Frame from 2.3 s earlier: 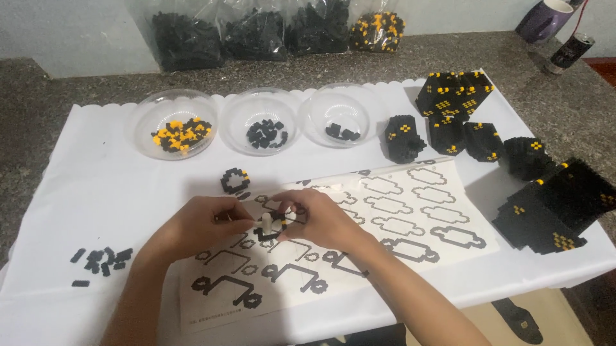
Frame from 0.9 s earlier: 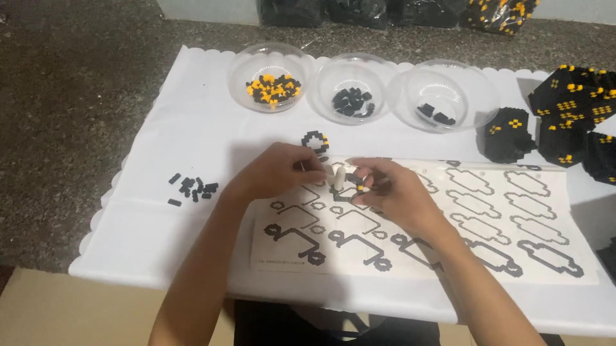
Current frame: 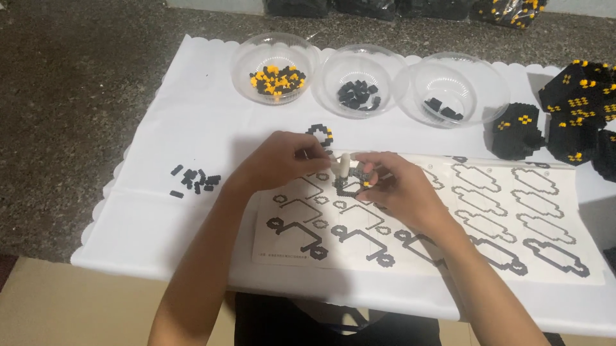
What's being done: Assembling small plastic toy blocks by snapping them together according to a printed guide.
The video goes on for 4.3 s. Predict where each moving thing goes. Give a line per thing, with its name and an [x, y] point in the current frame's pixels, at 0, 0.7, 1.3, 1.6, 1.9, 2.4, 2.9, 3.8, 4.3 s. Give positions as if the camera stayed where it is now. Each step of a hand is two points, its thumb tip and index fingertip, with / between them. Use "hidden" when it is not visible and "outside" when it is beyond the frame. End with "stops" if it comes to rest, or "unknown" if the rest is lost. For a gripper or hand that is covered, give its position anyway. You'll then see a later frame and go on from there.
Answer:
small white plastic mallet: [337, 163] [343, 151] [295, 129] [290, 127] [287, 126] [281, 129] [274, 131] [279, 129] [277, 118]
black block ring with a yellow piece: [352, 182] [353, 182] [351, 182] [351, 183] [351, 183] [352, 184] [360, 163] [357, 164] [349, 180]
left hand: [328, 163]/[325, 163] [333, 150]/[336, 152] [288, 126]/[290, 127] [280, 123]/[285, 124] [275, 120]/[281, 125] [259, 134]/[281, 119] [208, 121]/[211, 111] [254, 138]/[253, 124] [258, 125]/[267, 123]
right hand: [360, 200]/[357, 163] [364, 201]/[358, 164] [360, 201]/[355, 163] [361, 200]/[355, 162] [360, 200]/[354, 163] [355, 199]/[346, 172] [376, 172]/[374, 155] [376, 167]/[373, 159] [359, 180]/[355, 172]

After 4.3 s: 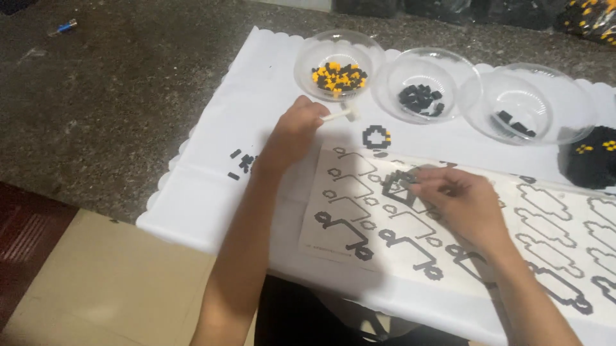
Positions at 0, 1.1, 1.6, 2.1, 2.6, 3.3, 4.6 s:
small white plastic mallet: [336, 115] [393, 172] [388, 170] [386, 167] [340, 124] [339, 125] [325, 131]
black block ring with a yellow piece: [403, 186] [402, 191] [402, 194] [402, 196] [411, 189] [414, 184] [424, 160]
left hand: [316, 120]/[324, 120] [379, 168]/[375, 169] [378, 166]/[373, 165] [375, 163]/[372, 163] [329, 122]/[334, 124] [346, 126]/[336, 116] [405, 159]/[401, 142]
right hand: [415, 188]/[411, 180] [409, 209]/[412, 173] [408, 214]/[411, 180] [409, 214]/[411, 181] [414, 205]/[412, 179] [431, 181]/[428, 169] [441, 170]/[431, 164]

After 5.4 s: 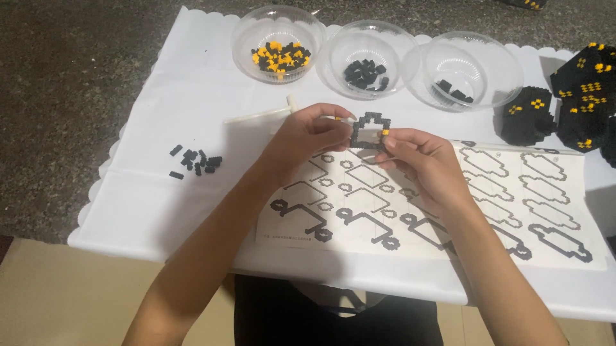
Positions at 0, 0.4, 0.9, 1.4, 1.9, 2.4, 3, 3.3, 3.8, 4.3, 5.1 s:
black block ring with a yellow piece: [370, 132] [371, 131] [369, 132] [367, 134] [369, 139] [381, 126] [379, 127] [378, 126] [380, 126] [384, 122] [408, 119]
small black block piece: hidden hidden hidden hidden hidden hidden [194, 153] [202, 153] [213, 152] hidden hidden
left hand: [352, 134]/[350, 117] [349, 134]/[349, 117] [348, 135]/[347, 120] [348, 134]/[348, 117] [331, 129]/[338, 114] [211, 158]/[219, 142] [192, 162]/[206, 149] [199, 166]/[215, 150] [208, 169]/[216, 146] [201, 159]/[209, 140] [366, 87]/[368, 77]
right hand: [387, 141]/[378, 137] [387, 141]/[379, 137] [387, 143]/[377, 140] [386, 146]/[375, 139] [382, 152]/[374, 144] [389, 138]/[382, 136] [385, 139]/[385, 142] [385, 139]/[382, 138] [389, 137]/[380, 136] [388, 141]/[384, 128] [392, 141]/[394, 119]

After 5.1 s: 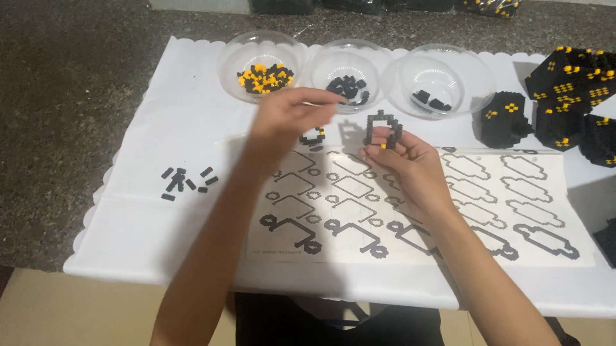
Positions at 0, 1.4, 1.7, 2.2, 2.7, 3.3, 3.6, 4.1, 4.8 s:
left hand: [336, 106]/[340, 96] [366, 137]/[361, 127] [364, 139]/[359, 128] [363, 142]/[359, 131] [363, 140]/[356, 130] stops
right hand: [370, 154]/[371, 132] [381, 140]/[371, 135] [379, 142]/[371, 136] [378, 142]/[370, 135] [380, 143]/[370, 136] [378, 140]/[368, 134] stops

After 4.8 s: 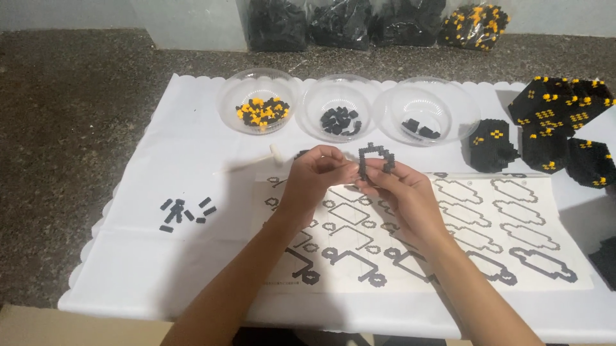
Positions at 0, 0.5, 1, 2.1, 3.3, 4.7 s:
right hand: [368, 170]/[359, 162] [371, 172]/[364, 160] [372, 175]/[367, 157] [370, 179]/[366, 156] [368, 180]/[365, 158] [362, 184]/[365, 158]

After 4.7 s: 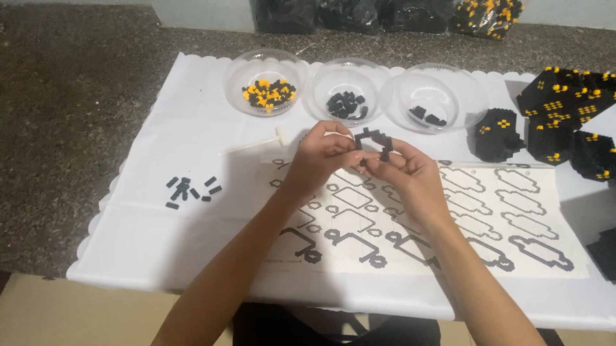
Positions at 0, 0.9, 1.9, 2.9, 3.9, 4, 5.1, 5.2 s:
small white plastic mallet: [260, 143] [260, 143] [260, 138] [326, 134] [328, 214] [327, 212] [323, 191] [325, 187]
black block ring with a yellow piece: [372, 147] [362, 151] [340, 194] [339, 200] stops
left hand: [363, 157]/[352, 138] [345, 164]/[343, 127] [241, 143]/[250, 140] [304, 146]/[309, 143] [301, 242]/[317, 211] [300, 242]/[316, 211] [301, 224]/[311, 198] [304, 219]/[313, 193]
right hand: [368, 167]/[371, 141] [369, 165]/[376, 140] [357, 193]/[345, 173] [342, 214]/[342, 176] [353, 215]/[341, 182] [353, 215]/[341, 183] [352, 215]/[342, 177] [356, 216]/[344, 175]

